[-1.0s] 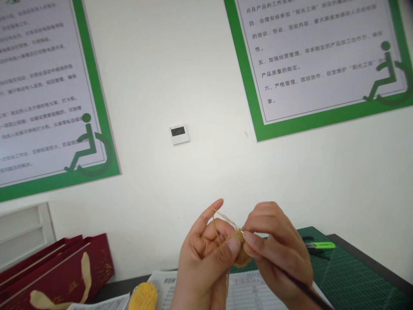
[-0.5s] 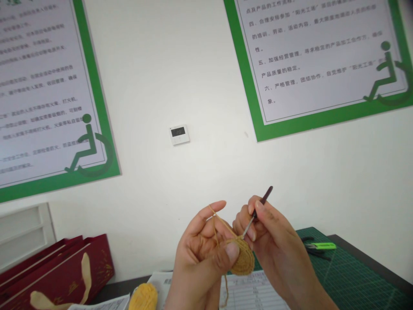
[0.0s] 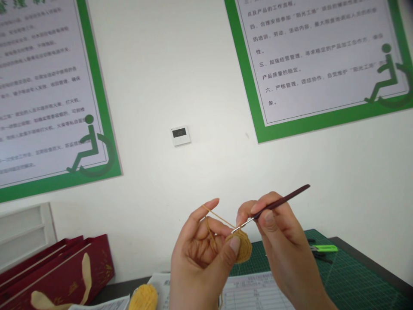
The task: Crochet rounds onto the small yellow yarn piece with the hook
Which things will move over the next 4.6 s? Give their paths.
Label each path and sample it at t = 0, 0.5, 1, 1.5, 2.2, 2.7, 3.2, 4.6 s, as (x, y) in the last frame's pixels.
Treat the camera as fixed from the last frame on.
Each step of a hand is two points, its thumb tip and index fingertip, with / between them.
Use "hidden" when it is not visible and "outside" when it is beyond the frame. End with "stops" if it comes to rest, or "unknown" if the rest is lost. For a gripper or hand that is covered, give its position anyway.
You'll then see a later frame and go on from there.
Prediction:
crochet hook with dark maroon handle: (270, 208) (283, 210) (293, 215) (313, 240) (307, 234) (307, 231) (306, 228) (290, 270)
right hand: (265, 208)/(254, 215) (271, 216)/(261, 220) (271, 219)/(262, 224) (267, 233)/(255, 234) (273, 233)/(263, 231) (272, 236)/(264, 233) (270, 231)/(261, 229) (260, 250)/(248, 249)

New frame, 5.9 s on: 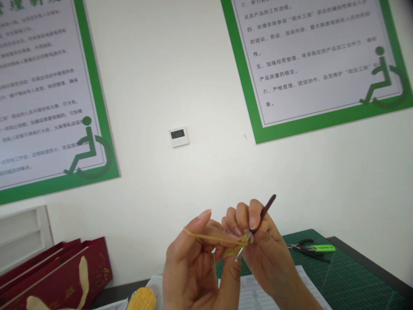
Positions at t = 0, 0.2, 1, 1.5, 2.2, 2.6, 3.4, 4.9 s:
crochet hook with dark maroon handle: (257, 226) (256, 225) (286, 231) (242, 221) (273, 228) (251, 216) (272, 210) (273, 240)
small yellow crocheted piece: (236, 247) (235, 247) (223, 241) (227, 249) (226, 256) (227, 251) (227, 245) (231, 252)
left hand: (238, 242)/(205, 216) (238, 243)/(205, 214) (228, 227)/(197, 196) (233, 234)/(206, 200) (233, 242)/(217, 201) (232, 234)/(211, 202) (231, 230)/(209, 203) (234, 239)/(208, 200)
right hand: (264, 230)/(255, 234) (262, 228)/(254, 233) (254, 229)/(249, 229) (237, 210)/(241, 235) (263, 230)/(255, 231) (248, 208)/(241, 226) (264, 211)/(253, 216) (249, 239)/(247, 241)

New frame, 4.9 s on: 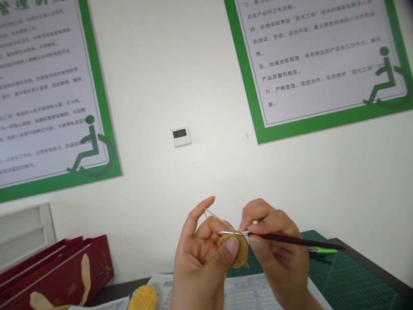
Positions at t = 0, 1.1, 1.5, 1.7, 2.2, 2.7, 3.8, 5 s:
crochet hook with dark maroon handle: (277, 238) (257, 216) (282, 242) (269, 215) (269, 212) (287, 213) (286, 244) (266, 263)
left hand: (238, 237)/(212, 199) (235, 229)/(208, 197) (237, 241)/(223, 202) (233, 237)/(221, 202) (235, 229)/(215, 201) (237, 229)/(215, 203) (234, 231)/(211, 205) (239, 234)/(219, 200)
right hand: (253, 237)/(252, 239) (244, 211)/(247, 225) (262, 234)/(256, 231) (269, 207)/(261, 223) (259, 211)/(251, 216) (269, 215)/(262, 220) (255, 235)/(251, 234) (242, 243)/(238, 251)

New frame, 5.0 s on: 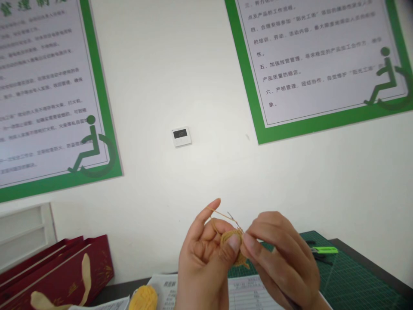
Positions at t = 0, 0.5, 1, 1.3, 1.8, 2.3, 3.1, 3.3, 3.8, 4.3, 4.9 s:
crochet hook with dark maroon handle: (268, 263) (259, 214) (274, 210) (287, 213) (289, 273) (274, 246) (249, 219) (270, 222) (273, 216) (271, 214) (273, 211)
small yellow crocheted piece: (235, 247) (235, 248) (235, 244) (234, 242) (233, 242) (235, 249) (232, 245) (232, 243) (232, 255) (234, 247) (234, 247)
left hand: (241, 235)/(220, 200) (239, 236)/(225, 206) (237, 230)/(221, 207) (240, 229)/(220, 206) (240, 231)/(218, 206) (238, 235)/(219, 203) (237, 231)/(221, 204) (236, 230)/(217, 201) (240, 241)/(231, 209) (240, 232)/(225, 210) (240, 232)/(226, 211)
right hand: (244, 243)/(240, 252) (258, 203)/(254, 226) (269, 210)/(260, 217) (269, 215)/(261, 218) (254, 247)/(245, 250) (248, 242)/(249, 245) (242, 210)/(247, 233) (248, 220)/(251, 226) (271, 210)/(265, 231) (261, 215)/(252, 221) (266, 213)/(256, 219)

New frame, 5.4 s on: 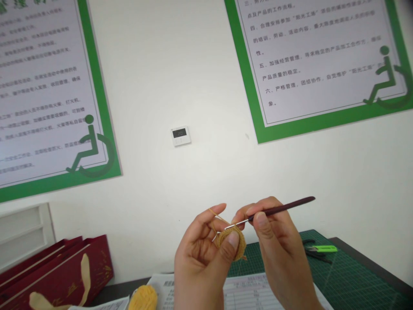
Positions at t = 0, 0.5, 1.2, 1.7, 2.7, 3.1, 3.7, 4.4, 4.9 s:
crochet hook with dark maroon handle: (269, 212) (263, 226) (258, 225) (257, 228) (235, 218) (235, 219) (233, 218) stops
small yellow crocheted piece: (234, 243) (228, 242) (227, 240) (227, 243) (215, 236) stops
left hand: (241, 230)/(224, 207) (234, 226)/(211, 202) (226, 223)/(213, 205) (223, 222)/(216, 211) (208, 222)/(198, 210) stops
right hand: (258, 213)/(249, 218) (235, 223)/(236, 223) (232, 225)/(234, 227) (228, 235)/(234, 231) (218, 237)/(222, 239) (217, 239)/(218, 242) stops

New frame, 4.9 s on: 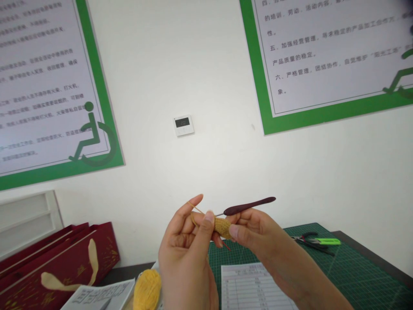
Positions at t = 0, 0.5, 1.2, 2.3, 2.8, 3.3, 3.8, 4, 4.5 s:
crochet hook with dark maroon handle: (241, 208) (243, 209) (244, 210) (245, 212) (246, 212) (253, 218) (250, 217) (250, 218) (253, 210)
small yellow crocheted piece: (221, 227) (223, 228) (225, 228) (225, 228) (225, 228) (227, 232) stops
left hand: (216, 211)/(202, 197) (216, 209)/(205, 196) (219, 210)/(207, 197) (221, 209)/(209, 197) (221, 210)/(211, 197) (222, 213)/(215, 199) (229, 218)/(216, 200) stops
right hand: (225, 227)/(226, 233) (224, 225)/(223, 232) (224, 224)/(233, 233) (221, 223)/(226, 229) (220, 222)/(226, 230) (222, 224)/(226, 232) (222, 225)/(226, 233) (222, 225)/(226, 232) (233, 200)/(238, 220)

